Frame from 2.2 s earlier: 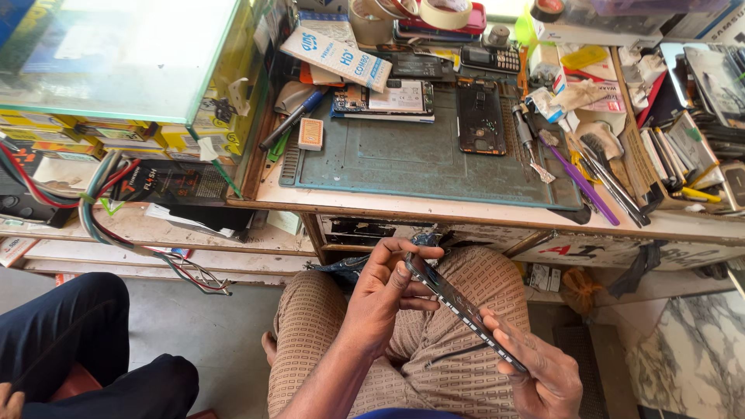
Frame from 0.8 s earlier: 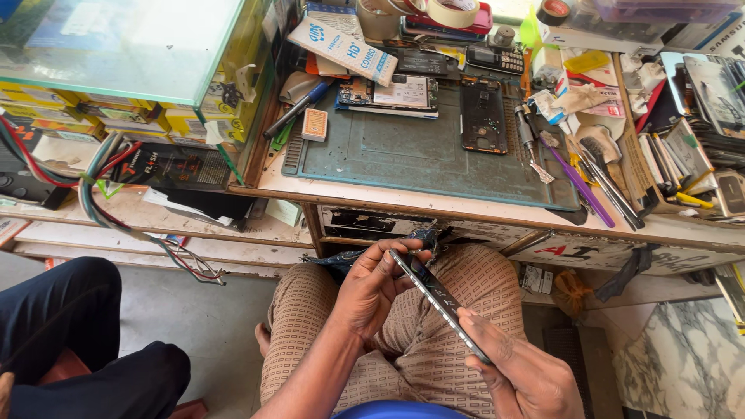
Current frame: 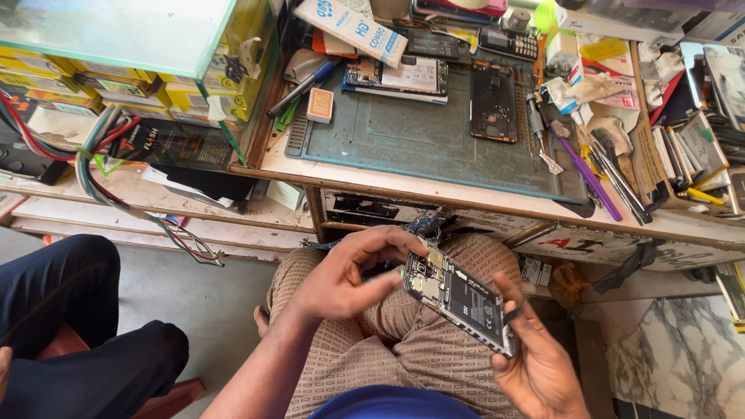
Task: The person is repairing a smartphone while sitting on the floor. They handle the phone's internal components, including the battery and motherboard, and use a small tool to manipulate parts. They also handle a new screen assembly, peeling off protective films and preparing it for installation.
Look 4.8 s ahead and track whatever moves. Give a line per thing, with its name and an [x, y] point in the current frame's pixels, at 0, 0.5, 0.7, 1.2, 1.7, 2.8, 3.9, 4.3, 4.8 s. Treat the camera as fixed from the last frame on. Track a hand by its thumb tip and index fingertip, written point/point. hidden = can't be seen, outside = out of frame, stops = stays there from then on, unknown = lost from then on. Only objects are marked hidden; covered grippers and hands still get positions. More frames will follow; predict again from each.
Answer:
opened black smartphone: [458, 299] [453, 285] [454, 283] [440, 273] [423, 280] [419, 282] [425, 287] [453, 281] [450, 283]
left hand: [402, 282]/[417, 251] [401, 247]/[405, 235] [399, 243]/[405, 234] [392, 240]/[401, 233] [366, 234]/[405, 204] [384, 245]/[413, 205] [419, 288]/[429, 207] [428, 273]/[437, 237] [433, 272]/[439, 246]
right hand: [519, 310]/[498, 282] [535, 316]/[485, 297] [539, 327]/[482, 294] [525, 322]/[477, 292] [496, 352]/[450, 313] [436, 326]/[434, 293] [439, 324]/[428, 314] [453, 321]/[448, 306] [451, 327]/[448, 311]

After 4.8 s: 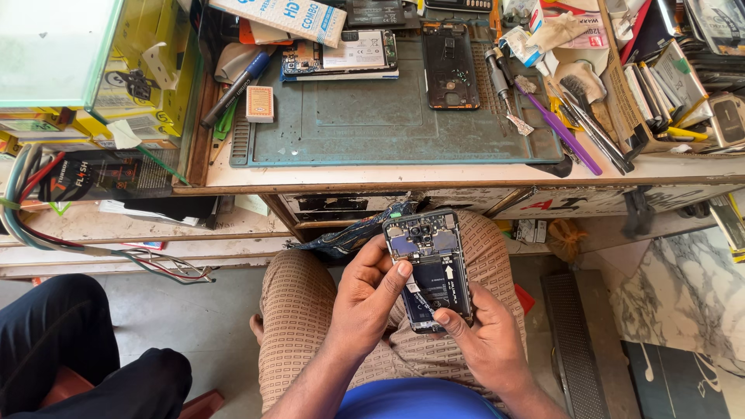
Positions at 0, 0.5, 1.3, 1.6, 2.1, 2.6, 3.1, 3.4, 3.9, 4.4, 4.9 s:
left hand: [407, 264]/[412, 233] [413, 271]/[424, 258] [414, 281]/[423, 274] [417, 284]/[426, 278] [416, 280]/[426, 279] [419, 284]/[430, 276] [418, 280]/[425, 275] [420, 282]/[427, 274] [417, 281]/[425, 279] [419, 283]/[422, 288] [416, 282]/[420, 287]

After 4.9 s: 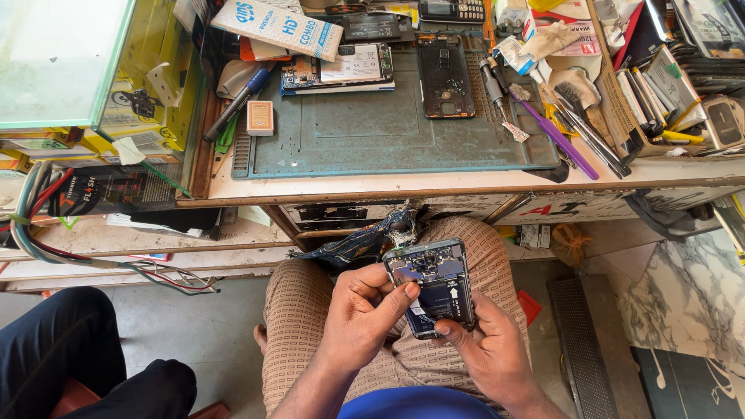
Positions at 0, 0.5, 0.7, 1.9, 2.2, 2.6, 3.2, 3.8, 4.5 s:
left hand: [412, 288]/[417, 293] [407, 285]/[414, 289] [409, 286]/[415, 288] [409, 280]/[410, 288] [409, 275]/[413, 276] [406, 276]/[416, 268] [402, 274]/[416, 257] [393, 274]/[405, 273] [396, 275]/[409, 270]

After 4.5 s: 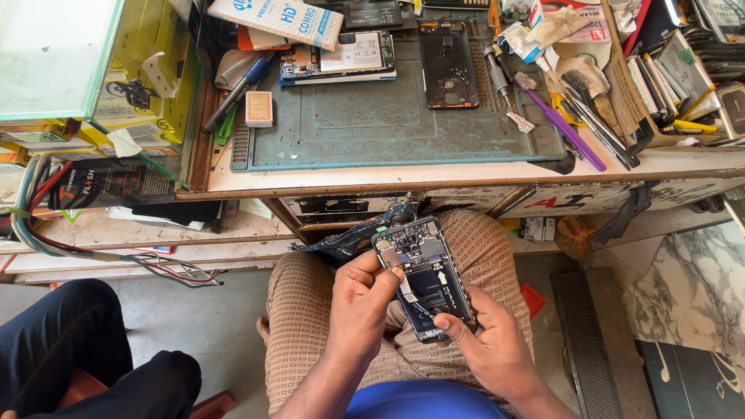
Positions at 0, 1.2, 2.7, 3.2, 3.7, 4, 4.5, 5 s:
opened black smartphone: [424, 278] [423, 321] [428, 332] stops
left hand: [399, 270]/[412, 264] [396, 298]/[402, 256] [442, 293]/[425, 265] [444, 296]/[424, 266] stops
right hand: [440, 317]/[435, 304] [458, 331]/[427, 346] [451, 324]/[444, 318] [451, 325]/[446, 320] [452, 325]/[447, 320] [452, 325]/[450, 321] stops

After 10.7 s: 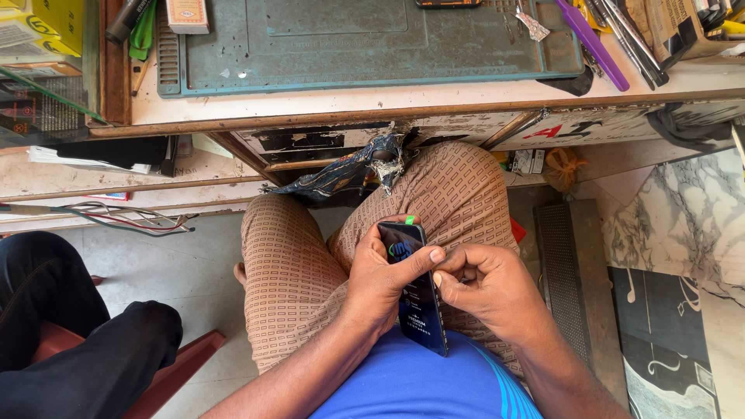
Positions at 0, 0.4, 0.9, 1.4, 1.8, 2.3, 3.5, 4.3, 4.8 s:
opened black smartphone: [414, 289] [414, 289] [414, 288] [417, 286] [384, 280] [332, 293] [371, 302] [384, 302] [383, 302]
small wooden matchstick: [143, 74] [143, 74] [143, 74] [143, 74] [143, 74] [143, 74] [404, 253] [412, 278] [415, 279]
left hand: [434, 250]/[413, 222] [435, 250]/[413, 222] [435, 250]/[412, 221] [437, 251]/[418, 218] [382, 236]/[378, 206] [309, 251]/[312, 225] [367, 257]/[366, 230] [386, 255]/[378, 231] [389, 258]/[376, 230]
right hand: [438, 279]/[439, 279] [438, 279]/[439, 279] [437, 278]/[439, 277] [443, 276]/[441, 272] [426, 249]/[414, 243] [202, 109]/[207, 100] [406, 249]/[401, 237] [414, 285]/[413, 271] [416, 285]/[415, 272]

